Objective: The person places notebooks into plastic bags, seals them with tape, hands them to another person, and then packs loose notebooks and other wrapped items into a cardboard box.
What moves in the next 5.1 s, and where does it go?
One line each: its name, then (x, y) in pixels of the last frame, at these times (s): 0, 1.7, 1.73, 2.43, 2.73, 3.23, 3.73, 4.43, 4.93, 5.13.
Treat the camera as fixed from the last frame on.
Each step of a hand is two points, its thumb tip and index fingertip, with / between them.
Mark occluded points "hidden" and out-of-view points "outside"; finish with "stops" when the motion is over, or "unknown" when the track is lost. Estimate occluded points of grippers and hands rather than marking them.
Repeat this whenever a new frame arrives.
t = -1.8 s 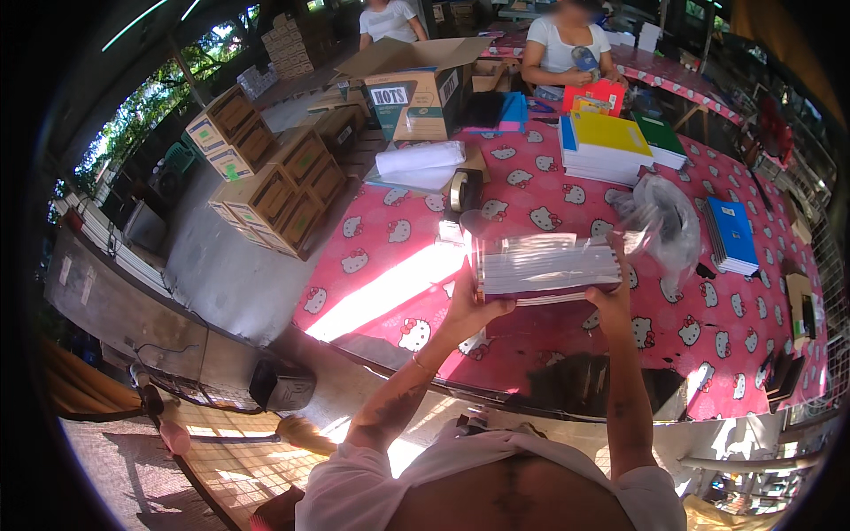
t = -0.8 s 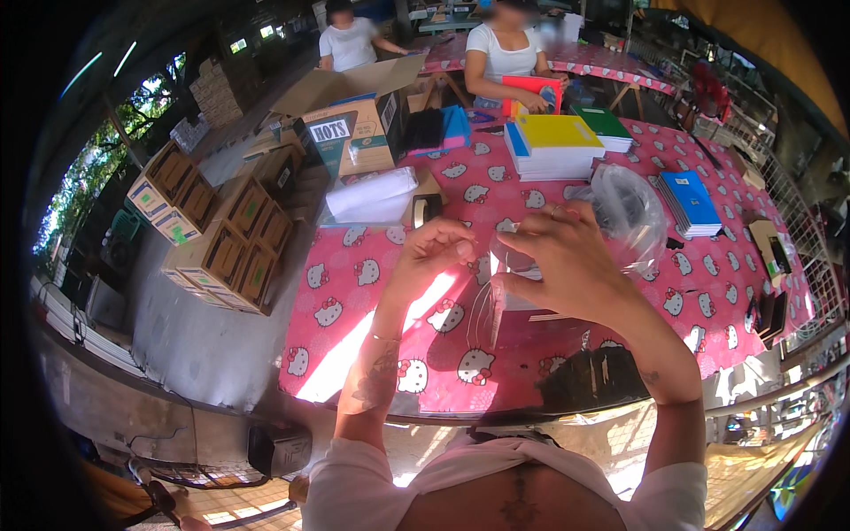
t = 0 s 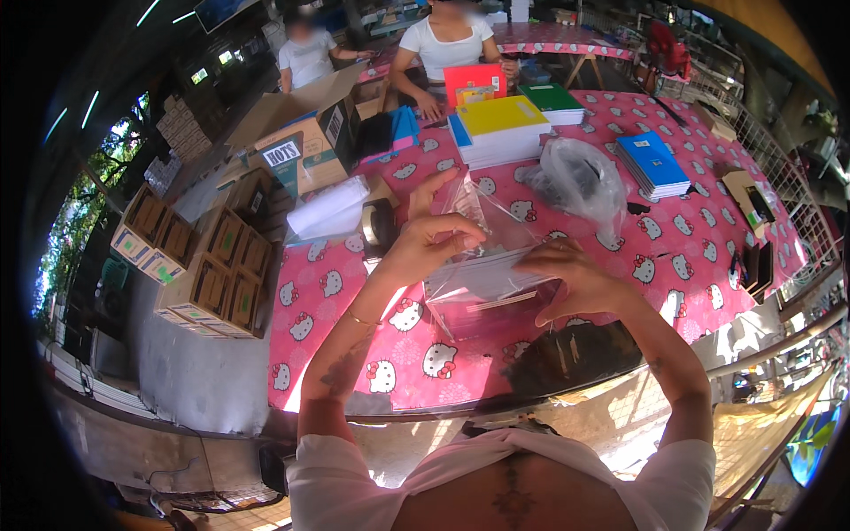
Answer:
plastic-wrapped notebook stack with purple cover: (489, 289) (489, 292) (487, 287) (495, 291) (499, 291) (477, 300) (480, 299) (316, 339) (292, 353) (287, 345)
clear plastic wrapping sheet: hidden hidden hidden hidden hidden hidden hidden (497, 296) (475, 284) (488, 282)
left hand: (475, 244)/(477, 237) (463, 271)/(454, 252) (464, 271)/(459, 257) (370, 260)/(370, 258) (356, 260)/(350, 263) (475, 271)/(483, 274) (442, 325)/(443, 299) (304, 349)/(283, 329) (277, 332)/(266, 323) (409, 316)/(398, 295)
right hand: (542, 321)/(523, 266) (512, 259)/(510, 246) (510, 257)/(508, 244) (517, 255)/(513, 242) (516, 256)/(510, 242) (506, 258)/(504, 239) (512, 253)/(511, 230) (513, 333)/(504, 289) (525, 292)/(507, 256) (526, 301)/(520, 266)

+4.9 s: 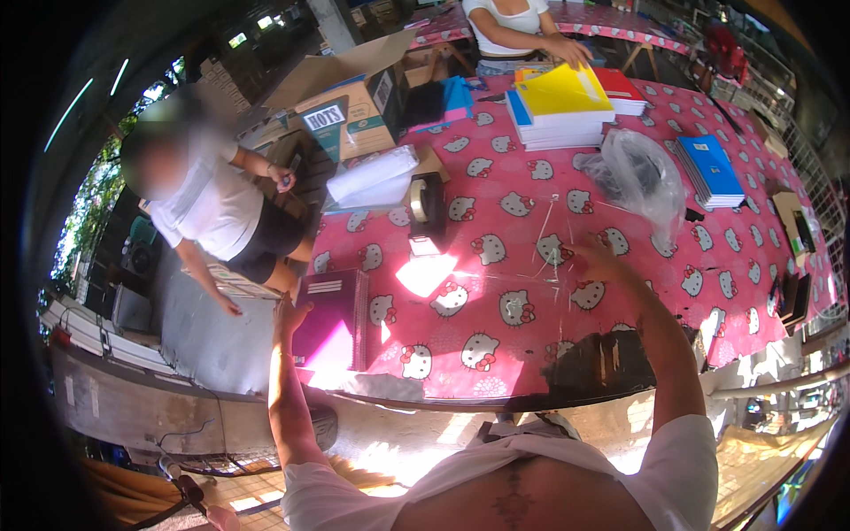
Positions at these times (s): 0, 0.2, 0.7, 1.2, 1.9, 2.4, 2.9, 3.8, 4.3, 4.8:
stack of spiral notebooks with blue cover: (709, 170) (709, 170) (737, 175) (720, 178) (748, 180) (618, 283) (571, 324) (588, 337) (586, 334) (563, 302)
clear plastic wrapping sheet: (531, 272) (545, 272) (581, 274) (652, 254) stops
left hand: (318, 299)/(307, 288) (459, 298)/(450, 274) (515, 276)/(520, 258) (679, 189)/(672, 175) (723, 202)/(712, 188) (576, 336)/(563, 288) (529, 351)/(508, 302) (597, 353)/(604, 279) (585, 336)/(564, 286) (525, 286)/(518, 294)
right hand: (579, 287)/(566, 247) (579, 296)/(578, 259) (749, 197)/(753, 203) (734, 175)/(731, 188) (768, 209)/(766, 196) (653, 346)/(661, 291) (599, 352)/(618, 304) (590, 348)/(613, 296) (636, 322)/(634, 272) (616, 295)/(604, 291)

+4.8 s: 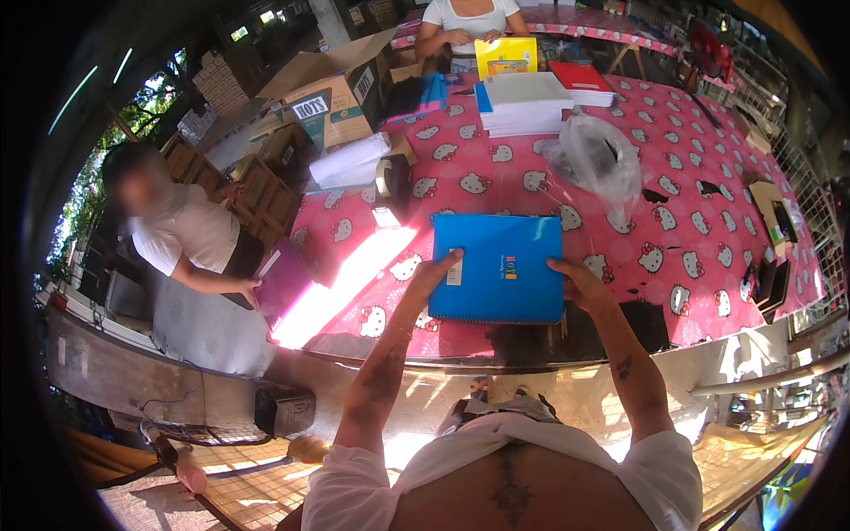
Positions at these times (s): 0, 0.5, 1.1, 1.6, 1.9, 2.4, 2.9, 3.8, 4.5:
clear plastic wrapping sheet: (497, 279) (497, 279) (497, 296) (495, 274) (490, 271) (500, 257) (489, 256) (492, 246) (495, 256)
left hand: (460, 252)/(458, 263) (468, 253)/(451, 271) (410, 359)/(415, 348) (413, 283)/(410, 277) (402, 274)/(405, 258) (465, 225)/(473, 213) (492, 241)/(495, 228) (492, 198)/(493, 191) (482, 261)/(491, 247)
right hand: (551, 260)/(544, 260) (544, 260)/(543, 264) (571, 348)/(569, 341) (578, 259)/(576, 248) (571, 248)/(571, 239) (465, 325)/(473, 292) (477, 324)/(483, 296) (472, 322)/(478, 291) (460, 317)/(471, 278)

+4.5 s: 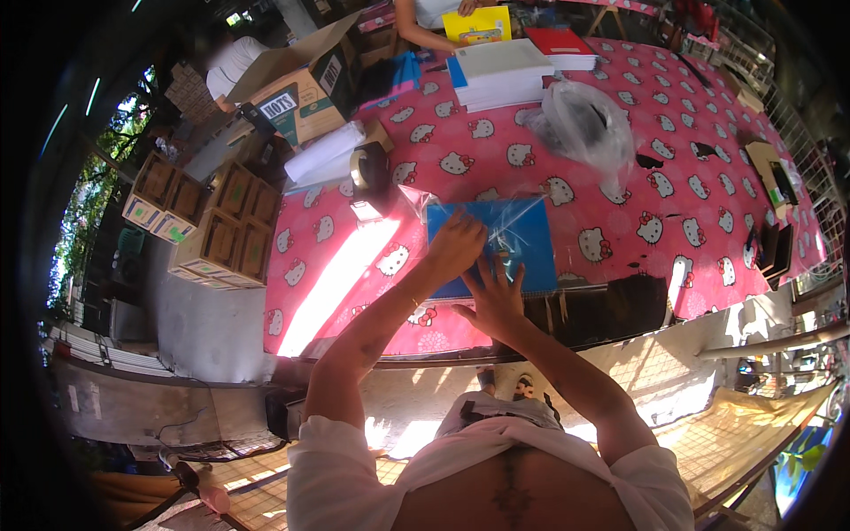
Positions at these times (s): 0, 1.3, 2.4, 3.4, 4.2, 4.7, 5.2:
left hand: (475, 246)/(483, 230) (489, 270)/(487, 248) (495, 264)/(497, 255) (465, 276)/(464, 263) (358, 219)/(359, 221) (351, 231)/(348, 234) (501, 259)/(491, 268)
right hand: (458, 307)/(465, 266) (595, 208)/(603, 191) (493, 314)/(499, 269) (518, 305)/(518, 264) (520, 308)/(519, 269) (512, 308)/(511, 270) (512, 303)/(515, 274)

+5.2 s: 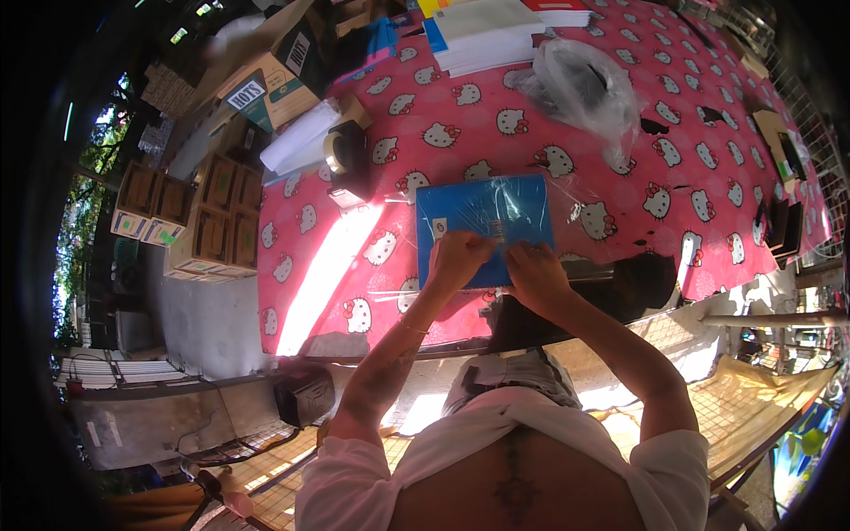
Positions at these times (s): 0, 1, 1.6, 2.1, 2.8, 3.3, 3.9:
stack of spiral notebooks with blue cover: (485, 232) (487, 196) stops
clear plastic wrapping sheet: (485, 232) (489, 208) (493, 220) (489, 212) (491, 209) (487, 207) (493, 197)
left hand: (493, 243)/(483, 252) (470, 243)/(456, 226) (442, 306)/(430, 281) (474, 311)/(467, 279) (444, 273)/(444, 264) (446, 262)/(437, 248) (486, 277)/(491, 263)
right hand: (508, 288)/(510, 257) (526, 233)/(536, 206) (560, 308)/(573, 290) (523, 310)/(527, 276) (553, 265)/(553, 256) (539, 264)/(541, 244) (517, 277)/(518, 257)

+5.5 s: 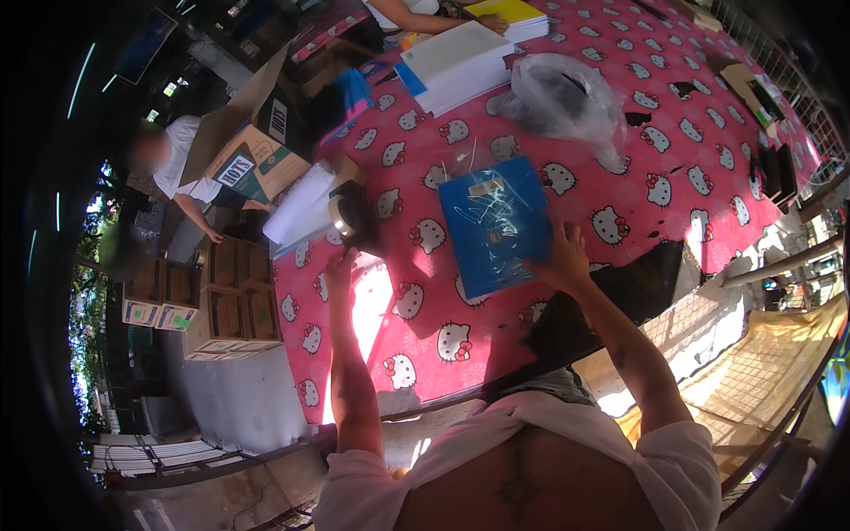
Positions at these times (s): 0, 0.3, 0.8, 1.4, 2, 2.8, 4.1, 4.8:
stack of spiral notebooks with blue cover: (497, 226) (498, 225) (498, 223) (493, 229) (451, 260) (440, 286) (444, 281) (458, 258)
clear plastic wrapping sheet: (494, 219) (494, 219) (499, 213) (492, 221) (432, 243) (412, 297) (415, 274) (452, 243)
left hand: (356, 246)/(349, 248) (356, 273)/(358, 272) (517, 265)/(509, 254) (448, 208)/(436, 206) (501, 325)/(453, 307) (336, 259)/(335, 248) (347, 257)/(348, 246) (451, 242)/(450, 228)
right hand: (533, 264)/(554, 209) (533, 265)/(553, 208) (530, 266)/(555, 207) (521, 199)/(533, 177) (480, 310)/(483, 241) (456, 281)/(421, 206) (467, 297)/(430, 262) (523, 305)/(474, 259)

